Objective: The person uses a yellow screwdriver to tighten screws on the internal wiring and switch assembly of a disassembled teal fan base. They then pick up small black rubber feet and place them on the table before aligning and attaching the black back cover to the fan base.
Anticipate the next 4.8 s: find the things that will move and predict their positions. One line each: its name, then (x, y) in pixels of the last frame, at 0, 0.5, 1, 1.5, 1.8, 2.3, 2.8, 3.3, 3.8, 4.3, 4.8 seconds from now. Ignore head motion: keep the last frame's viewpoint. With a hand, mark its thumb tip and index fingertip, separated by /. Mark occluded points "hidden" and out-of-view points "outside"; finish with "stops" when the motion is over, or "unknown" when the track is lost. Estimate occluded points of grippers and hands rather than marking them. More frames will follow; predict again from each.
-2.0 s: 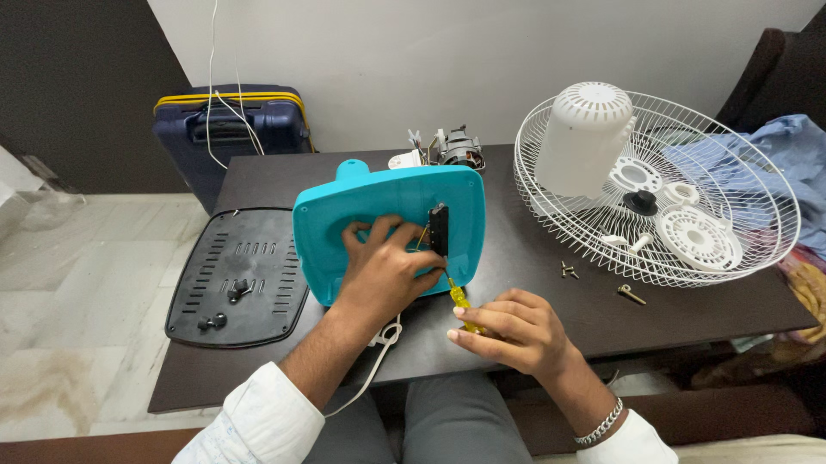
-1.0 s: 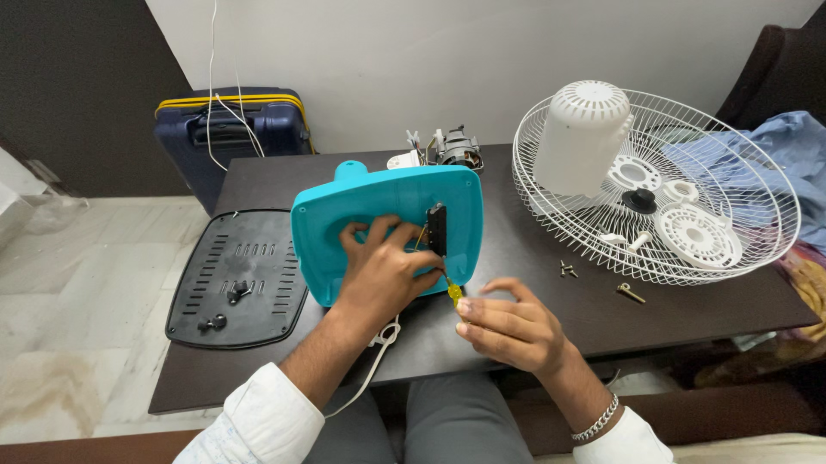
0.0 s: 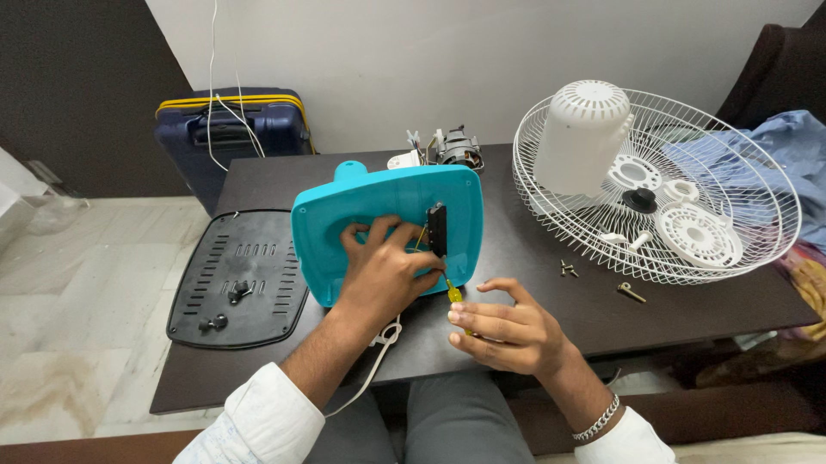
left hand: (438, 278)/(436, 271) (441, 279)/(440, 267) (437, 275)/(438, 266) (437, 270)/(437, 245) (434, 274)/(433, 224) (384, 210)/(382, 172) (393, 189)/(392, 167) (389, 191)/(389, 168) stops
right hand: (454, 336)/(450, 340) (459, 319)/(450, 334) (452, 334)/(449, 335) (445, 335)/(477, 327) (466, 314)/(480, 306) (468, 313)/(473, 289) (459, 310)/(456, 285) (462, 307)/(460, 293) (464, 311)/(471, 293) (463, 311)/(469, 294) (473, 295)/(458, 295)

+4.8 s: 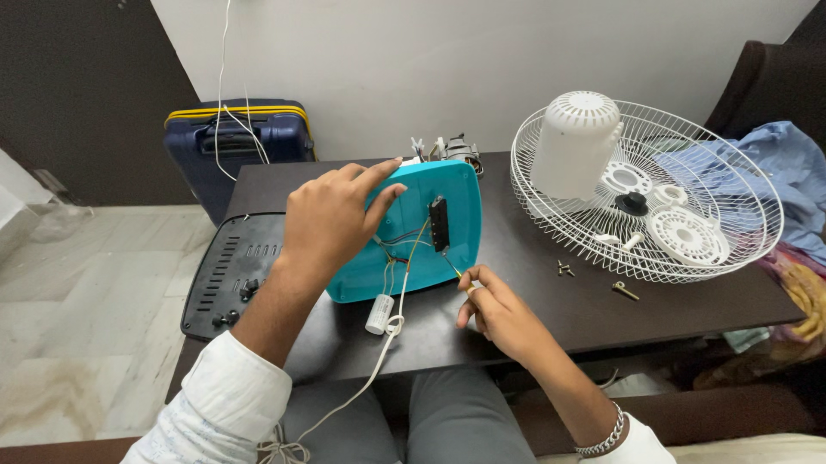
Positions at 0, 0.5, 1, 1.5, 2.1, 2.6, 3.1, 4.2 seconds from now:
yellow screwdriver: (463, 281) (480, 304) (464, 284) (462, 282) (460, 280) (456, 281) (463, 285) (456, 280)
left hand: (399, 189)/(394, 162) (466, 335)/(475, 294) (476, 321)/(478, 313) (472, 316)/(478, 312) (472, 317)/(488, 309) (460, 314)/(485, 306) (472, 314)/(494, 318) (471, 316)/(504, 316)
right hand: (477, 289)/(462, 289) (479, 278)/(451, 279) (492, 260)/(463, 267) (467, 237)/(469, 228) (471, 241)/(471, 235) stops

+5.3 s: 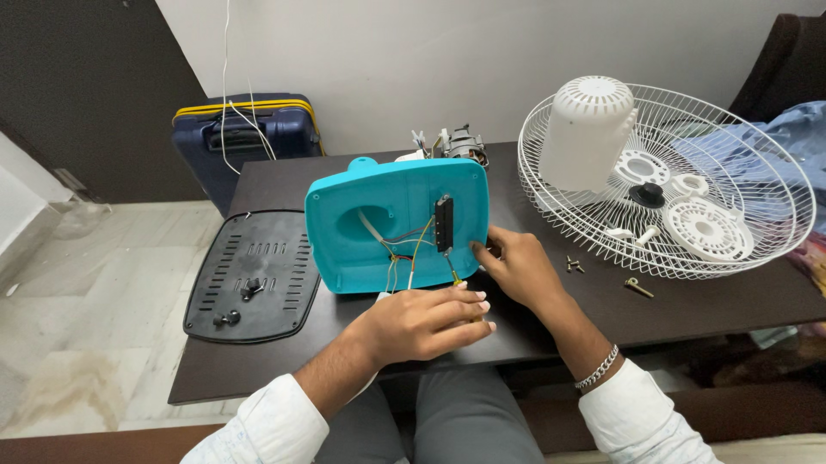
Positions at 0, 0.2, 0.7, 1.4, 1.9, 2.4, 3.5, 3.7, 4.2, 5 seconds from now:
yellow screwdriver: (458, 282) (454, 278) (459, 287) (452, 277) (453, 288) (459, 287) (457, 224) (454, 227) (454, 239) (360, 257)
left hand: (475, 327)/(488, 323) (470, 325)/(490, 318) (466, 329)/(497, 336) (469, 329)/(489, 322) (460, 321)/(489, 327) (456, 319)/(481, 313) (328, 211)/(324, 175) (310, 216)/(325, 181) (316, 216)/(309, 180) (199, 290)/(199, 278)
right hand: (473, 244)/(472, 234) (473, 245)/(475, 237) (471, 245)/(473, 235) (472, 245)/(473, 235) (472, 245)/(473, 238) (470, 248)/(478, 233) (434, 265)/(460, 249) (438, 263)/(464, 249) (432, 273)/(471, 255) (367, 270)/(359, 255)

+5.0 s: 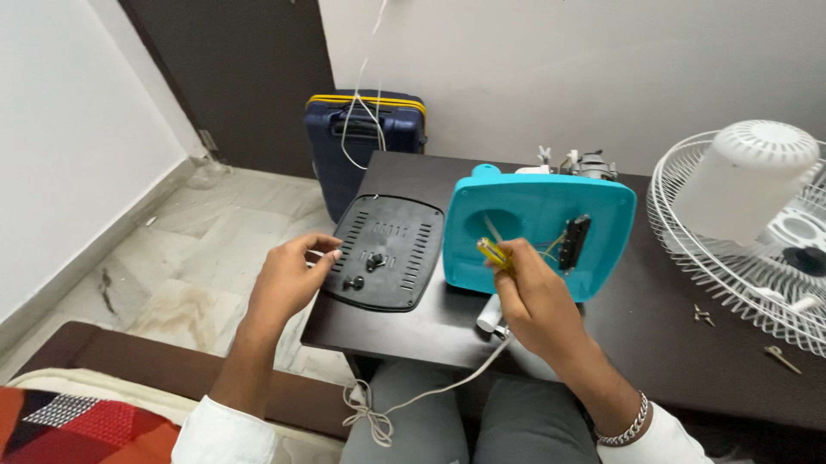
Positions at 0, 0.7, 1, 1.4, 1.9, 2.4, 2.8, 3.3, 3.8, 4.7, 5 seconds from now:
yellow screwdriver: (497, 258) (556, 286) (607, 284) (632, 291) (622, 297) (551, 316) (581, 315) (622, 321) (649, 321) (642, 327) (622, 340)
small silver screw: (376, 197) (376, 197) hidden hidden hidden (441, 267) hidden hidden hidden hidden hidden
left hand: (337, 254)/(336, 242) (371, 203)/(375, 187) (379, 200)/(378, 194) (378, 201)/(375, 200) (373, 188)/(364, 190) (438, 269)/(432, 265) (482, 300)/(486, 286) (456, 307)/(457, 297) (457, 309)/(460, 297) (416, 269)/(407, 255) (528, 276)/(529, 239)
right hand: (502, 272)/(496, 256) (536, 274)/(550, 287) (586, 271)/(588, 284) (607, 276)/(595, 288) (603, 290)/(592, 281) (523, 311)/(516, 299) (554, 300)/(545, 291) (597, 302)/(583, 294) (625, 297)/(614, 296) (613, 301)/(612, 299) (597, 328)/(603, 319)

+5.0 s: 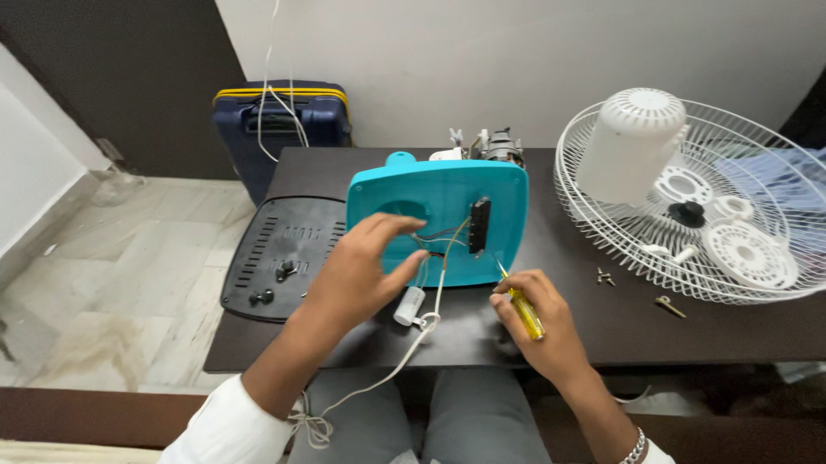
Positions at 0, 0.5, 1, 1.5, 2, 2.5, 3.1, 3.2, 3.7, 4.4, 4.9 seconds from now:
yellow screwdriver: (520, 305) (518, 311) (516, 306) (519, 301) (514, 296) (504, 293) (501, 297) (500, 293) (498, 287) (505, 293) (502, 275)
left hand: (421, 258)/(418, 221) (472, 238)/(508, 189) (469, 253)/(495, 196) (476, 248)/(497, 196) (483, 253)/(509, 187) (480, 167)/(445, 105) (477, 160)/(422, 176) (475, 160)/(424, 175) (476, 160)/(425, 177) (478, 158)/(430, 178) (477, 160)/(430, 182)
right hand: (497, 297)/(502, 288) (502, 304)/(501, 292) (500, 302)/(497, 291) (504, 291)/(501, 282) (490, 294)/(490, 291) (504, 281)/(494, 262) (502, 285)/(486, 266) (504, 286)/(490, 265) (501, 289)/(490, 266) (508, 283)/(481, 271) (499, 271)/(473, 269)

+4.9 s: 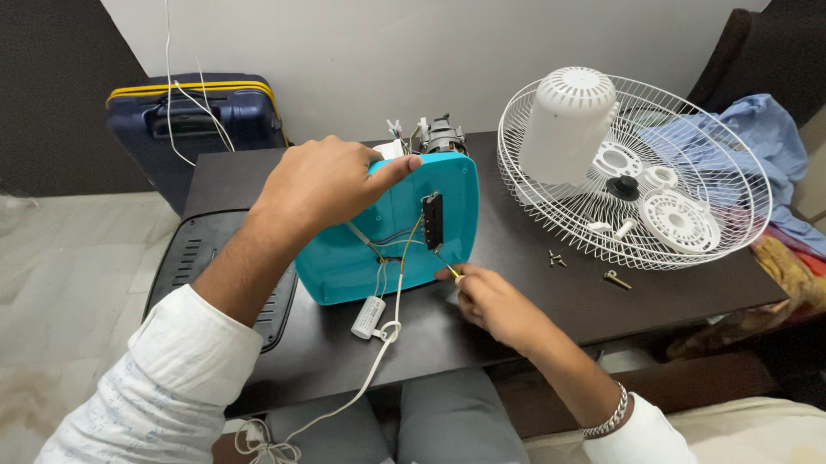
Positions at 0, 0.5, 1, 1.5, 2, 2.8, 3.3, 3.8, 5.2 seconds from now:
yellow screwdriver: (458, 277) (466, 287) (462, 296) (468, 288) (464, 286) (465, 288) (447, 258) (449, 262) (458, 268)
left hand: (418, 163)/(371, 189) (415, 159)/(363, 190) stops
right hand: (456, 273)/(429, 274) (459, 271)/(435, 267) (446, 285)/(438, 259) (461, 265)/(439, 265) (456, 291)/(457, 266) (453, 263)/(436, 264) (458, 277)/(459, 254) (453, 263)/(438, 266) (452, 272)/(448, 262)

